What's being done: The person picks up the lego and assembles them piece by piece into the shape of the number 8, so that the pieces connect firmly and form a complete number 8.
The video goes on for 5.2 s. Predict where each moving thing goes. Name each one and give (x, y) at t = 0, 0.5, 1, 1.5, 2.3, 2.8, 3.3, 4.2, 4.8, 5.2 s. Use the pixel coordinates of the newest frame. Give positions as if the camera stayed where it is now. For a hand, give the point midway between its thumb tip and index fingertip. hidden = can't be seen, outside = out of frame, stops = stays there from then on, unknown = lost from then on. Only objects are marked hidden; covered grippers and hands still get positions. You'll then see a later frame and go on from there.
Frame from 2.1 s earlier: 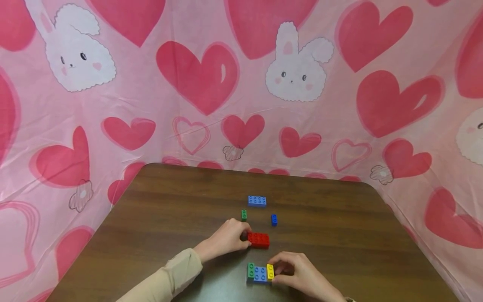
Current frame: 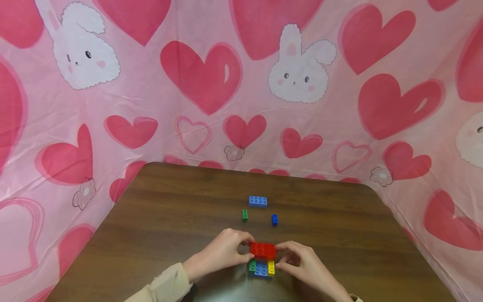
large red lego brick: (263, 251) (264, 256) (264, 260) stops
left hand: (255, 254) (256, 260) (256, 264) (256, 265) (255, 270) (254, 268) (254, 268) (258, 269) stops

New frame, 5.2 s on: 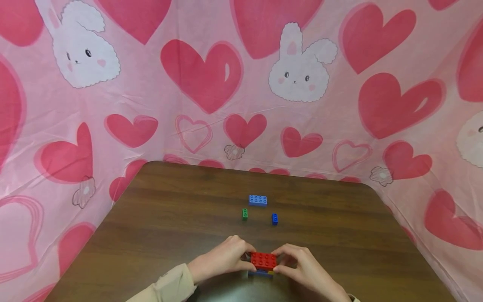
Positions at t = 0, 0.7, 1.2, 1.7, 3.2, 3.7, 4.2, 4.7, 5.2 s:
left hand: (258, 268) (258, 268) (246, 247) (243, 220) (246, 217) (246, 218) (246, 218) (245, 220) (247, 225)

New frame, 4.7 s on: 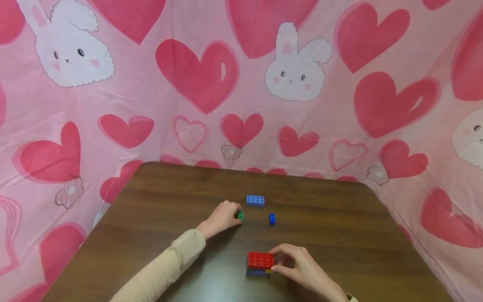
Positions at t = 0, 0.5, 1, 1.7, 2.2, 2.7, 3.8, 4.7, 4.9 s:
small green lego brick: (241, 216) (242, 221) (248, 228) (249, 239) (251, 243) (251, 246) (252, 254) stops
left hand: (242, 221) (244, 226) (249, 234) (251, 245) (252, 250) (253, 253) (254, 263) stops

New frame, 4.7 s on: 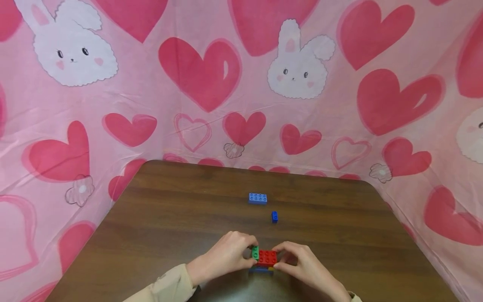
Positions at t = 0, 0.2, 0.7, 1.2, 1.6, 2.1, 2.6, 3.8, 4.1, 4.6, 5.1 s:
right hand: (273, 262) (273, 262) (273, 263) (273, 262) (273, 263) (278, 248) (279, 228) (275, 219) (275, 219) (276, 222) (278, 227)

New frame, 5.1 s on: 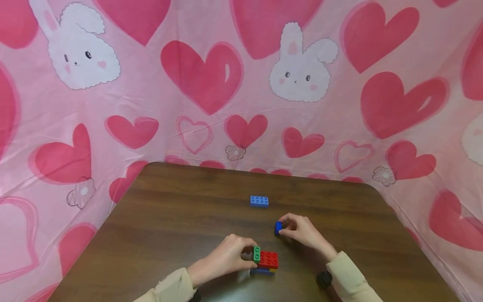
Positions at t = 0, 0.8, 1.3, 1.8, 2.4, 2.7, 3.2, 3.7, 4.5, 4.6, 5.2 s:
small dark blue lego brick: (278, 227) (279, 236) (279, 241) (278, 245) (280, 246) (279, 249) (277, 252) stops
right hand: (280, 229) (279, 239) (280, 244) (279, 249) (280, 250) (279, 252) (278, 256) (276, 260) stops

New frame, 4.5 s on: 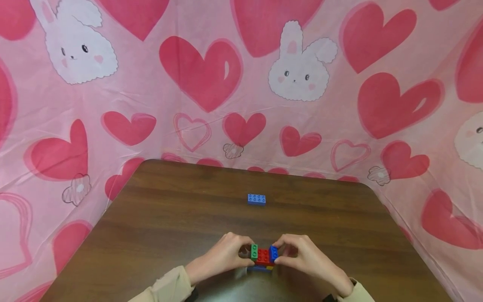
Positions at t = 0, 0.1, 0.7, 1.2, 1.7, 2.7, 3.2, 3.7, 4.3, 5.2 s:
left hand: (255, 261) (254, 260) (254, 260) (252, 259) (248, 226) (250, 200) stops

